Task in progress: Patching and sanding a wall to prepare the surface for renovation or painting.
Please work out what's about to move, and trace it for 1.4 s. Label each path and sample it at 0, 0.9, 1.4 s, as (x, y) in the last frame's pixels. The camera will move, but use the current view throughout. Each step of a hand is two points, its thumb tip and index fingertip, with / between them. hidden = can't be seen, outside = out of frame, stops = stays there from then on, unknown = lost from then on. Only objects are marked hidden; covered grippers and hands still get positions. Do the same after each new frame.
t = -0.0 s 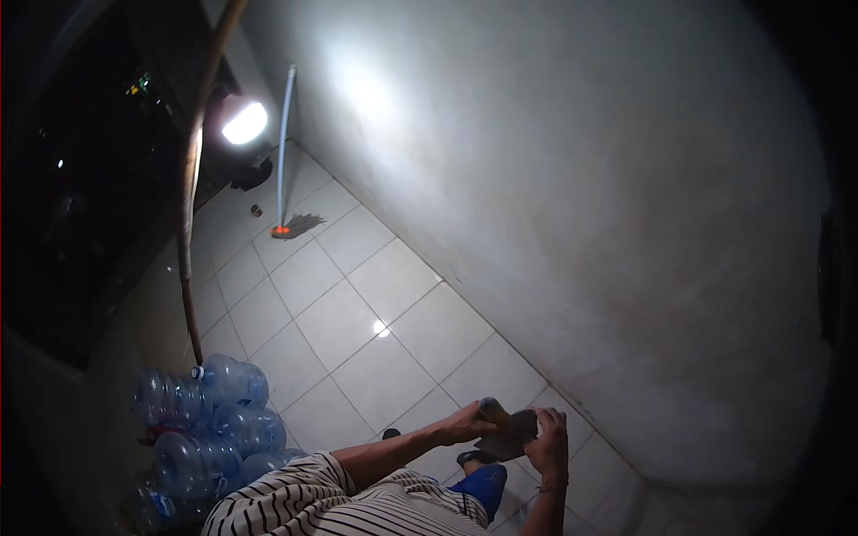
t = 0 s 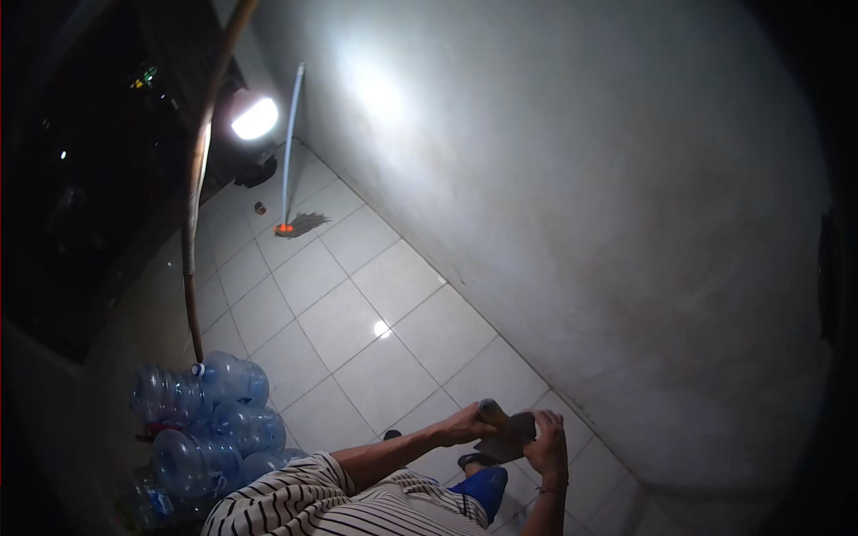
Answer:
scraper with wooden handle: (501, 430) (359, 371) (544, 179)
left hand: (499, 433)/(502, 428) (356, 365)/(361, 356) (377, 244)/(375, 245)
right hand: (526, 432)/(531, 412) (386, 387)/(387, 380) (538, 194)/(546, 192)

